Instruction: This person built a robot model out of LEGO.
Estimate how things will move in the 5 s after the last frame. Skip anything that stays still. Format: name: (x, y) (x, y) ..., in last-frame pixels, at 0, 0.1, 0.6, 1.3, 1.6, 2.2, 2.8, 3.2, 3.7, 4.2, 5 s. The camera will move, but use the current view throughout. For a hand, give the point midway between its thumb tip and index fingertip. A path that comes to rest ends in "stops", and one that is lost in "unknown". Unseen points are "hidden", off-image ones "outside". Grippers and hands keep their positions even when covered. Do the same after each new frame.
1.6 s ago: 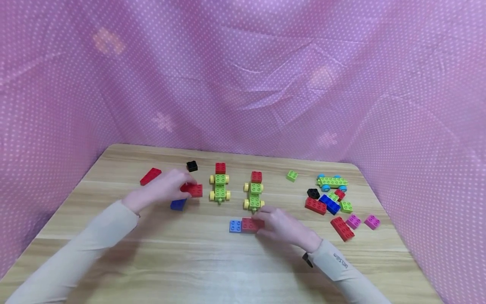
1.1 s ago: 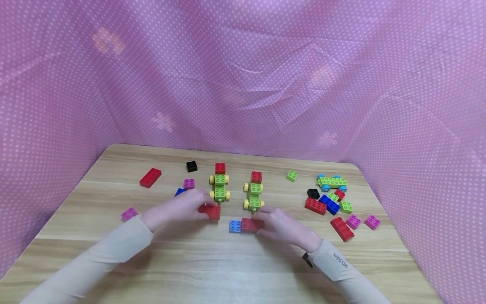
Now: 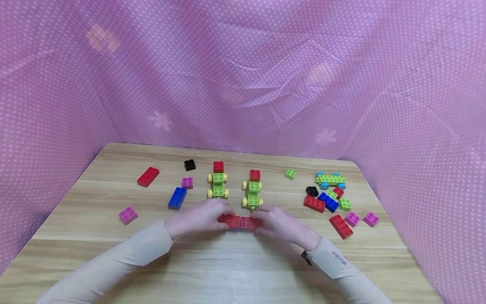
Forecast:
left hand: (229, 223) (229, 223) (230, 224) (232, 223) (233, 223) (234, 223) (233, 224) (231, 210) (220, 172) (214, 165) (214, 170)

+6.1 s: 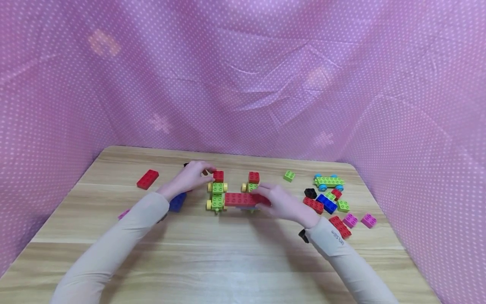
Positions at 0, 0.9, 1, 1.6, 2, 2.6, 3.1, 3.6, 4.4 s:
red 2x4 brick: (235, 199) (233, 171) (231, 170) (226, 170) (224, 171) (224, 172) (228, 171) stops
red 2x4 brick: (257, 200) (253, 173) (252, 172) (247, 171) (245, 172) (244, 172) (248, 172) stops
light blue brick: (245, 208) (241, 179) (240, 178) (235, 177) (234, 178) (233, 179) (238, 179) stops
right hand: (249, 200) (245, 173) (244, 172) (238, 171) (236, 172) (236, 173) (240, 172) (250, 173) (252, 176)

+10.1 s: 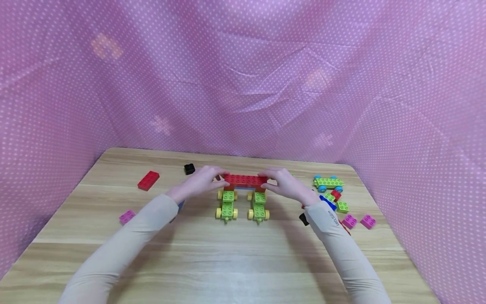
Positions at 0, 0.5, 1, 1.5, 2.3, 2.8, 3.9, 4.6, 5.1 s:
black 2x2 brick: (189, 169) (189, 169) (190, 169) (190, 168) (200, 165) (209, 166) (222, 173) stops
left hand: (226, 178) (201, 162) (188, 168) (188, 170) (197, 164) (206, 165) (219, 173) stops

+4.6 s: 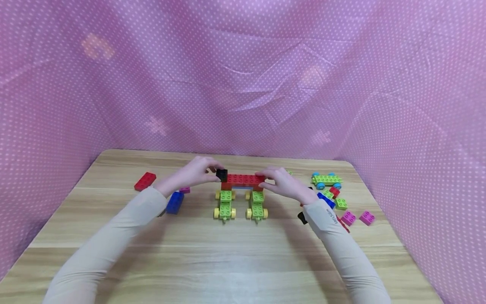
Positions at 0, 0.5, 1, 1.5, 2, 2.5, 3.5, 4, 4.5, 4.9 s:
right hand: (254, 180) (253, 179) (253, 180) (253, 180) (253, 180) (253, 180) (261, 178) (294, 177) (303, 187) (301, 187)

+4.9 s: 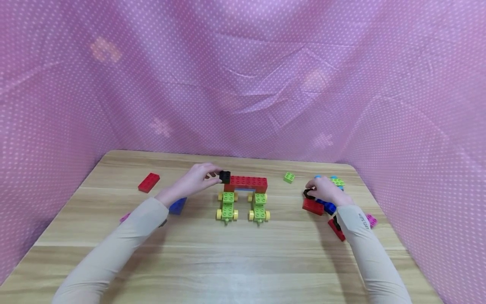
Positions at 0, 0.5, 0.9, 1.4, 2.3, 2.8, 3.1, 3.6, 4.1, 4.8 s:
black 2x2 brick: (309, 193) (307, 192) (305, 190) (306, 187) (289, 180) (281, 179) (276, 179) (270, 179) stops
right hand: (303, 189) (304, 190) (301, 191) (302, 187) (286, 181) (277, 179) (273, 179) (267, 179) stops

